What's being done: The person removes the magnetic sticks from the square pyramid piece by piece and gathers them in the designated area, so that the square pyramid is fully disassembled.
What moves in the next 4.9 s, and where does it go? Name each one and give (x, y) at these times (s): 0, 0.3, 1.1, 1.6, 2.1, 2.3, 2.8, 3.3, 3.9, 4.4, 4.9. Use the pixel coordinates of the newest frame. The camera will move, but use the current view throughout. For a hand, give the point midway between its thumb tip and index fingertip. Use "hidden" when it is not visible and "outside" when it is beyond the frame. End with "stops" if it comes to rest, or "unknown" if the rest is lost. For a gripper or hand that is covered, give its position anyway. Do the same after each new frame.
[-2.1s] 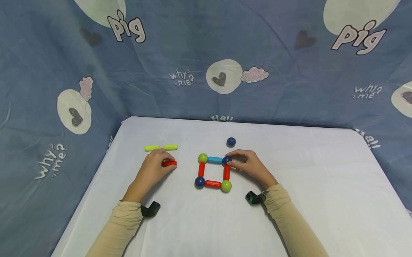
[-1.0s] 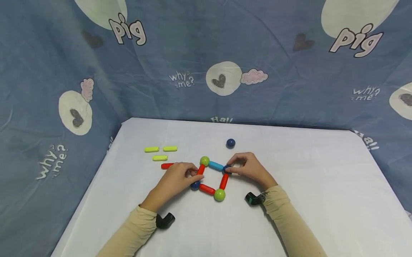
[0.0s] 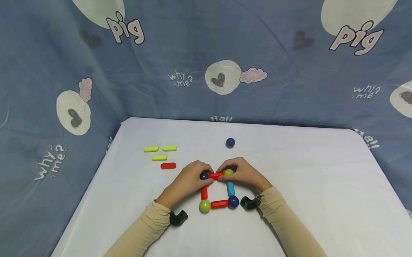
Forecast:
red magnetic stick: (216, 176) (216, 175) (216, 171) (211, 166) (212, 169) (212, 169) (208, 164) (187, 157) (140, 153) (136, 157) (138, 157)
left hand: (207, 177) (208, 177) (208, 172) (202, 167) (205, 171) (204, 170) (202, 167) (183, 158) (137, 153) (132, 157) (132, 157)

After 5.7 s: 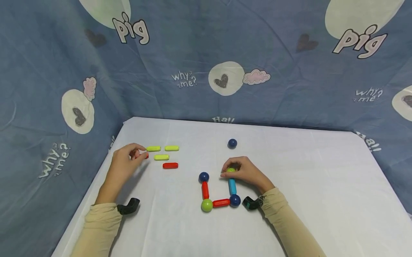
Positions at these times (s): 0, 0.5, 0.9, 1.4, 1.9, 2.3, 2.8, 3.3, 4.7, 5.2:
red magnetic stick: (205, 191) (205, 191) (203, 188) (207, 178) (209, 175) (207, 178) (207, 177) (208, 177) (210, 176) (209, 173)
red magnetic stick: (221, 203) (221, 203) (217, 204) (199, 194) (200, 192) (198, 193) (198, 192) (198, 193) (200, 193) (203, 190)
light blue magnetic stick: (232, 187) (232, 187) (230, 188) (217, 200) stops
dark blue ball: (204, 177) (204, 177) (203, 176) (219, 175) (222, 174) (224, 171) (229, 163) (245, 145) (241, 145) (242, 145)
dark blue ball: (235, 201) (235, 201) (231, 203) (204, 207) (203, 205) stops
green ball: (207, 206) (207, 206) (203, 204) (196, 178) (198, 176) (197, 177) (197, 177) (197, 177) (199, 177) (204, 174)
green ball: (231, 171) (230, 171) (228, 177) (229, 193) (230, 194) (227, 195) (227, 195) (227, 195) (228, 198) (230, 200)
left hand: (143, 154) (192, 192) (196, 192) (202, 179) (204, 177) (203, 179) (203, 178) (203, 178) (206, 177) (205, 175)
right hand: (216, 173) (217, 173) (217, 171) (216, 172) (214, 175) (217, 171) (222, 161) (238, 143) stops

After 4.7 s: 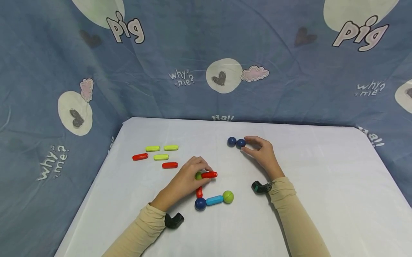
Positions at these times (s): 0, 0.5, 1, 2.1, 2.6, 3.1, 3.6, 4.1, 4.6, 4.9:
red magnetic stick: (210, 175) (208, 172) (204, 168) (203, 173) (199, 176) (197, 178) (172, 179) (154, 175) stops
red magnetic stick: (200, 192) (203, 189) (208, 184) (211, 185) (212, 182) stops
dark blue ball: (200, 204) (201, 201) (202, 197) (205, 199) (206, 196) stops
green ball: (199, 176) (203, 173) (215, 173) (215, 173) (217, 170) stops
green ball: (228, 197) (229, 199) (230, 203) (233, 204) stops
left hand: (206, 176) (205, 174) (201, 169) (200, 174) (196, 178) (194, 179) (168, 180) (151, 176) (152, 176) (157, 174)
right hand: (237, 143) (237, 143) (240, 141) (208, 173) stops

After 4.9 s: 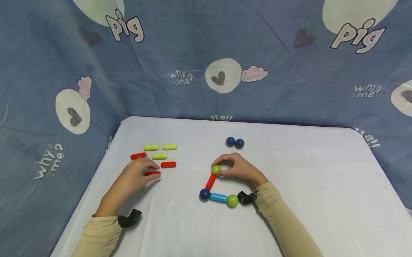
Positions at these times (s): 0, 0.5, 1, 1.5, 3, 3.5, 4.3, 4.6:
green ball: (216, 170) (215, 170) (215, 170) (215, 170) (227, 155) (250, 146) stops
left hand: (155, 173) (195, 182) (205, 184) stops
right hand: (208, 170) (208, 169) (208, 170) (208, 169) (221, 154) (243, 145) stops

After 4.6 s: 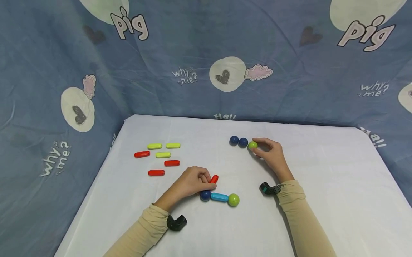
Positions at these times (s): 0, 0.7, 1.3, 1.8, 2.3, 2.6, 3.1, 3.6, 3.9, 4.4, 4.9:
red magnetic stick: (213, 181) (215, 178) (211, 174) (205, 176) (205, 177) (206, 177) (197, 175) (188, 170) stops
light blue magnetic stick: (220, 198) (219, 196) (222, 183) (217, 185) (217, 186) (218, 186) (219, 183) (220, 184) (219, 184) (217, 183) (214, 184)
dark blue ball: (205, 195) (206, 194) (218, 171) stops
green ball: (234, 200) (233, 200) (226, 198) (220, 200) (219, 201) (220, 200) (221, 197) (220, 198) (221, 198) (217, 198) (211, 200)
left hand: (206, 184) (208, 182) (207, 175) (205, 175) (204, 176) (204, 177) (196, 175) (185, 171) (185, 170) (200, 175) (208, 188)
right hand: (246, 144) (249, 142) (249, 142) (244, 141) (209, 171) stops

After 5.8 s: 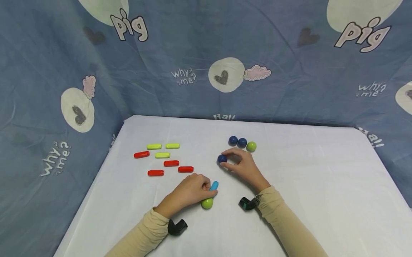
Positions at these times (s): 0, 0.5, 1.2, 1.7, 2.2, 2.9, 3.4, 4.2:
light blue magnetic stick: (213, 188) (212, 186) (212, 186) (211, 181) (209, 179) stops
dark blue ball: (222, 159) (234, 151) stops
green ball: (207, 203) (206, 202) (206, 202) (215, 195) (221, 178) (219, 175) (221, 171) (246, 153)
left hand: (205, 193) (206, 189) (207, 186) (206, 180) (206, 179) (206, 180) stops
right hand: (215, 159) (226, 151) (228, 150) (229, 149) (223, 158) (212, 175) (215, 170) (240, 152)

